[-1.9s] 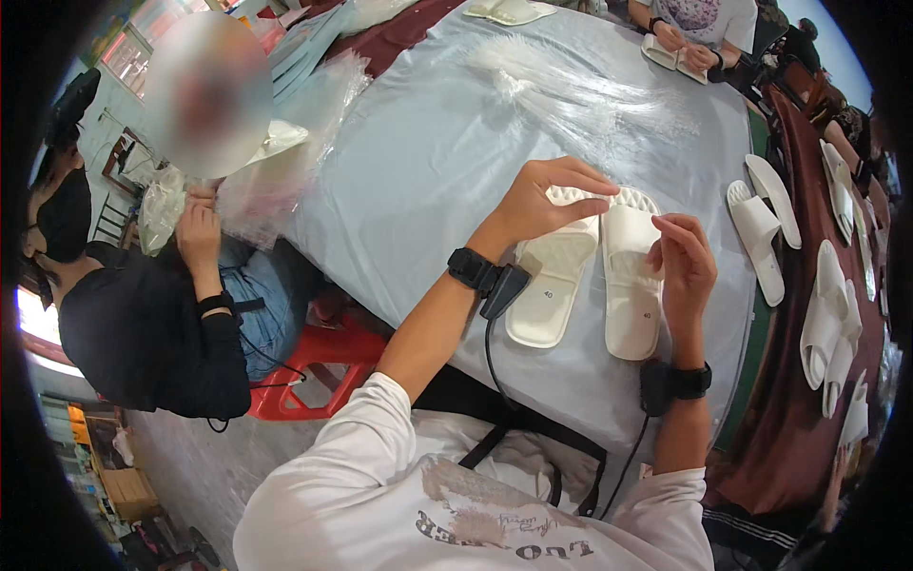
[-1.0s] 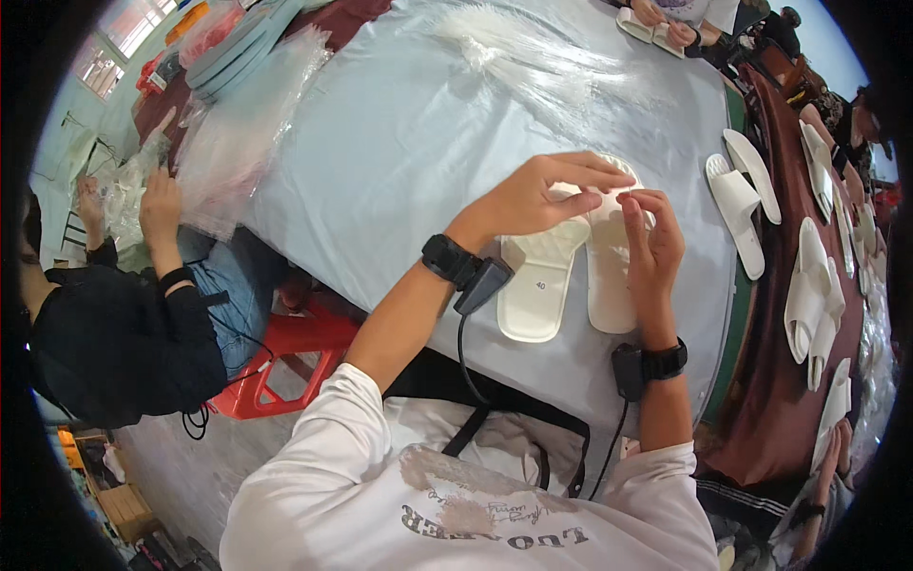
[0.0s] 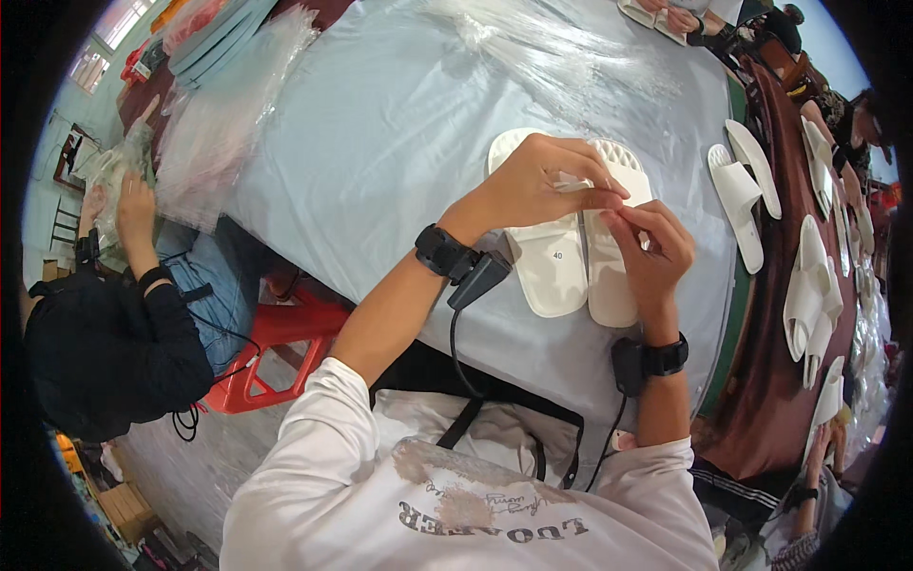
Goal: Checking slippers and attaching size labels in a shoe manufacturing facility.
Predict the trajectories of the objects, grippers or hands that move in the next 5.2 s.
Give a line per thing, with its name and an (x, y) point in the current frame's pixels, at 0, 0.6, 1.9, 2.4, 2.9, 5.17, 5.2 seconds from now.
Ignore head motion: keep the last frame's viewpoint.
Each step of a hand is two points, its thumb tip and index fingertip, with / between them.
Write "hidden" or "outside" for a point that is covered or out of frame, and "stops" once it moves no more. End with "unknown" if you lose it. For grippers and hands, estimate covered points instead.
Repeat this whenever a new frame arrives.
white slide slipper: (542, 231) (542, 231) (311, 157) (331, 146) (324, 159) hidden hidden
white slide slipper: (613, 237) (613, 237) (391, 168) (384, 142) (204, 164) stops
left hand: (609, 208)/(620, 193) (581, 163)/(595, 138) (390, 128)/(414, 94) (359, 108)/(387, 72) (670, 183)/(677, 146) (610, 225)/(636, 174) (610, 228)/(632, 174)
right hand: (611, 214)/(619, 201) (697, 193)/(705, 172) (580, 253)/(568, 184) (550, 244)/(544, 181) (664, 182)/(634, 153) (733, 203)/(723, 194) (732, 201)/(722, 194)

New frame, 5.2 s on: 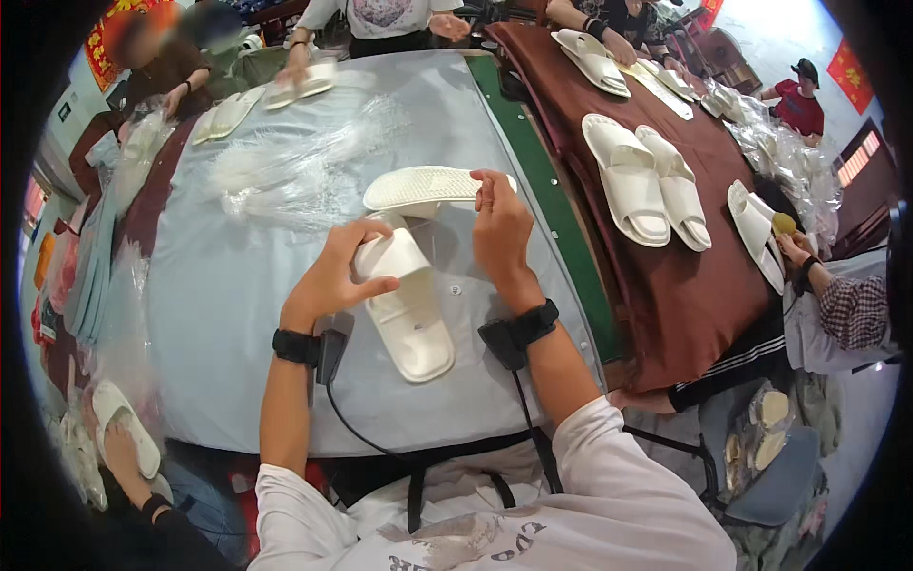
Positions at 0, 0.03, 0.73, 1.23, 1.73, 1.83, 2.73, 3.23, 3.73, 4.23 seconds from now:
white slide slipper: (404, 300) (402, 301) (367, 326) (355, 318) (317, 335) (297, 335) (250, 339) stops
white slide slipper: (435, 188) (434, 190) (398, 225) (421, 264) (380, 304) (362, 310) (301, 327) stops
white slide slipper: (625, 178) (625, 178) (625, 178) (625, 178) (625, 178) (625, 178) (627, 181) (489, 194) (392, 296) (426, 324)
white slide slipper: hidden hidden hidden hidden hidden hidden (632, 194) (490, 211) (415, 255) (512, 269)
left hand: (393, 289)/(388, 233) (395, 290)/(386, 235) (383, 283)/(372, 245) (356, 291)/(344, 246) (349, 292)/(350, 248) (332, 299)/(332, 256) (647, 214)/(632, 160) (534, 240)/(498, 164) (409, 327)/(409, 272) (383, 315)/(393, 317)
right hand: (487, 181)/(477, 181) (485, 181)/(476, 181) (419, 266)/(438, 199) (438, 242)/(449, 259) (437, 215)/(464, 242) (445, 201)/(463, 232) (430, 207)/(436, 237) (497, 170)/(475, 191) (428, 254)/(441, 225) (518, 245)/(506, 211)

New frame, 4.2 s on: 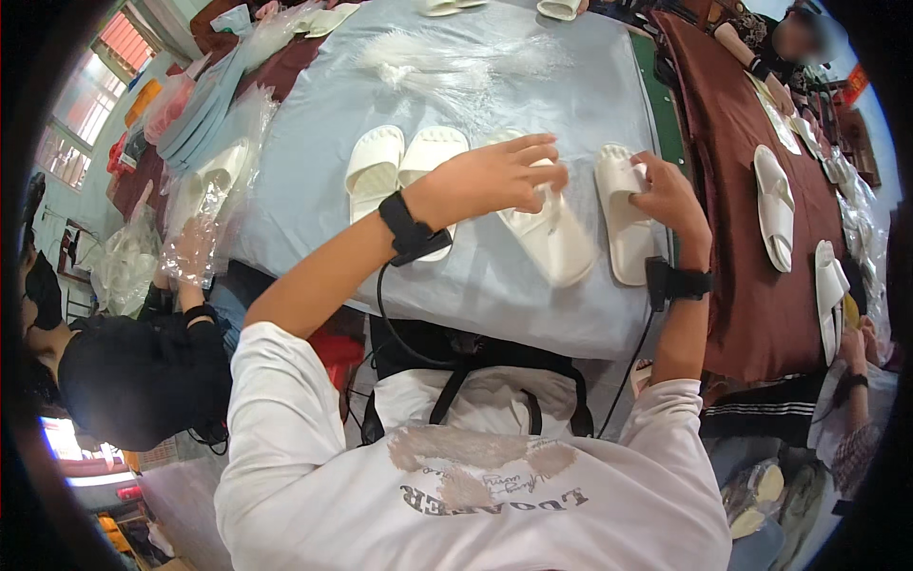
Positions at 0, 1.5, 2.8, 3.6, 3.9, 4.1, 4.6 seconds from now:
white slide slipper: (626, 214) (587, 203) stops
thin clear plastic tie: hidden (582, 183) (530, 190) (521, 183) (520, 184) (522, 178) (568, 158)
left hand: (511, 200)/(520, 204) (557, 183)/(558, 183) (515, 168)/(522, 165) (498, 183)/(514, 179) (503, 181)/(512, 178) (502, 167)/(508, 165) (515, 92)/(520, 107)
right hand: (638, 196)/(636, 165) (625, 153)/(608, 172) (552, 240)/(559, 240) (545, 223)/(542, 220) (539, 220)/(542, 221) (555, 218)/(560, 219) (598, 204)/(602, 214)

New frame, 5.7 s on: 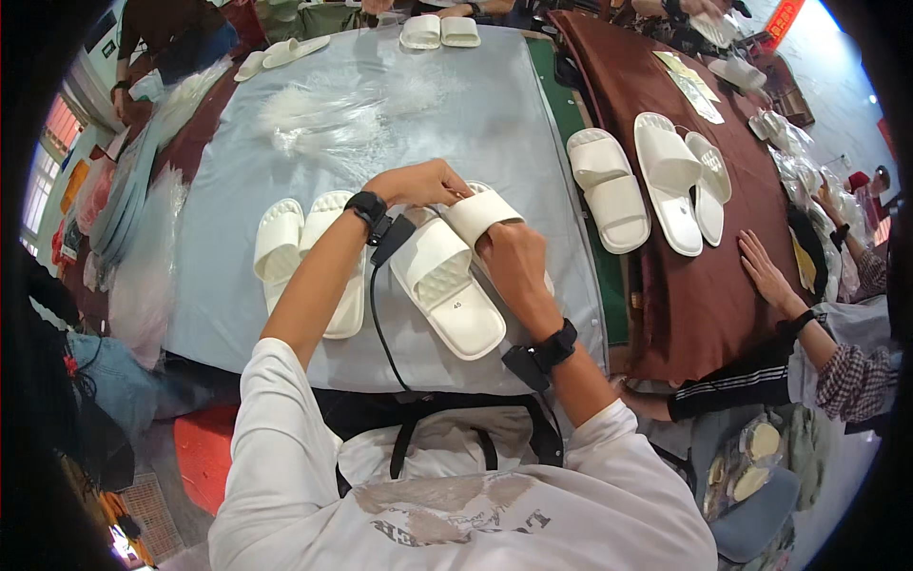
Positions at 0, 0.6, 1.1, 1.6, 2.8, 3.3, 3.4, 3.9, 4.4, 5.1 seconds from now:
thin clear plastic tie: (475, 204) (476, 187) (446, 161) (446, 179) (451, 180) (450, 176) (450, 179) (451, 185) stops
left hand: (458, 208)/(475, 202) (445, 179)/(448, 175) (441, 162)/(436, 157) (429, 173)/(429, 175) (449, 176)/(444, 173) (446, 181)/(449, 176) (446, 184)/(451, 177) (447, 184)/(430, 174) (447, 182)/(416, 186) (450, 184)/(420, 186)
right hand: (486, 239)/(492, 244) (502, 216)/(511, 209) (459, 170)/(450, 163) (461, 180)/(457, 166) (463, 178)/(449, 175) (460, 184)/(450, 177) (462, 182)/(454, 177) (463, 184)/(457, 182) (460, 191)/(457, 188) (466, 181)/(461, 181)

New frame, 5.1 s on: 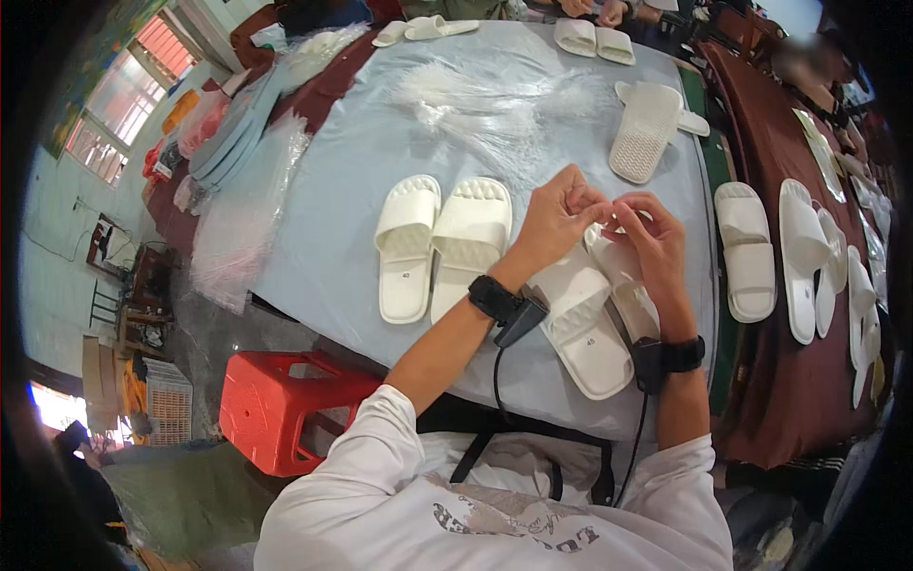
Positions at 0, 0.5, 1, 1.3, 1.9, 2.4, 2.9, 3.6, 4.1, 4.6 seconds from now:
white slide slipper: (407, 247) (407, 247) (407, 247) (407, 247) (407, 247) (407, 247) (407, 247) (407, 247) (407, 247) (344, 239)
white slide slipper: (469, 248) (469, 248) (469, 248) (469, 248) (469, 248) (469, 248) (469, 248) (469, 248) (469, 248) (408, 237)
white slide slipper: (581, 318) (581, 318) (581, 318) (581, 318) (581, 318) (581, 318) (551, 295) (461, 266) (392, 280) (392, 280)
white slide slipper: (628, 285) (628, 285) (628, 285) (628, 285) (628, 285) (628, 285) (613, 293) (530, 270) (507, 203) (507, 203)
white slide slipper: (743, 228) (743, 228) (743, 228) (743, 228) (743, 228) (743, 228) (743, 228) (743, 227) (681, 224) (614, 236)
white slide slipper: (749, 271) (749, 271) (749, 271) (749, 271) (749, 271) (749, 271) (749, 271) (750, 270) (647, 253) (619, 286)
left hand: (605, 206)/(575, 200) (611, 210)/(608, 197) (607, 216)/(609, 208) (605, 212)/(609, 204) (606, 218)/(604, 217) (608, 247)/(608, 211) (555, 265)/(607, 250) (476, 245)/(522, 225) (476, 271)/(497, 235) (390, 241)/(381, 231)
right hand: (623, 208)/(617, 206) (629, 209)/(625, 204) (622, 213)/(622, 214) (626, 208)/(624, 209) (618, 217)/(621, 214) (642, 209)/(641, 209) (645, 261)/(647, 269) (729, 267)/(745, 243) (704, 265)/(692, 242) (670, 247)/(657, 239)

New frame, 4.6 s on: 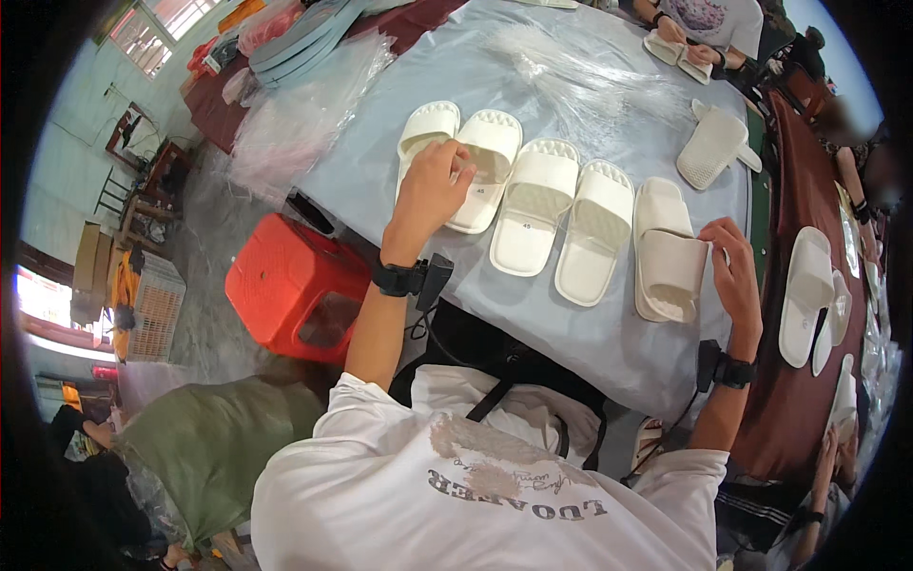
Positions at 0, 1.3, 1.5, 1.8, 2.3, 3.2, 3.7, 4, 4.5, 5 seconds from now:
white slide slipper: (422, 154) (531, 170) (531, 167) (481, 143) (468, 141) stops
white slide slipper: (481, 171) (577, 219) (584, 218) (544, 187) (524, 180) stops
white slide slipper: (662, 228) (662, 228) (662, 228) (662, 228) (662, 228) (648, 227) (643, 249) (640, 251) (640, 254) (636, 240)
white slide slipper: (668, 268) (666, 265) (666, 265) (666, 265) (666, 265) (656, 291) (703, 249) (699, 267) (693, 270) (686, 268)
left hand: (471, 168)/(462, 157) (609, 272)/(603, 180) (606, 268)/(603, 173) (562, 226)/(552, 138) (647, 240)/(653, 205) (667, 222)/(662, 180) (648, 207)/(678, 196) (648, 213)/(681, 210) (674, 241)/(677, 219) (627, 152)/(631, 145)
right hand: (716, 248)/(707, 238) (710, 219)/(703, 250) (711, 219)/(702, 250) (710, 220)/(701, 249) (714, 217)/(699, 245) (674, 259)/(679, 279) (735, 290)/(734, 277) (722, 263)/(712, 250) (710, 222)/(712, 218) (720, 222)/(710, 219)

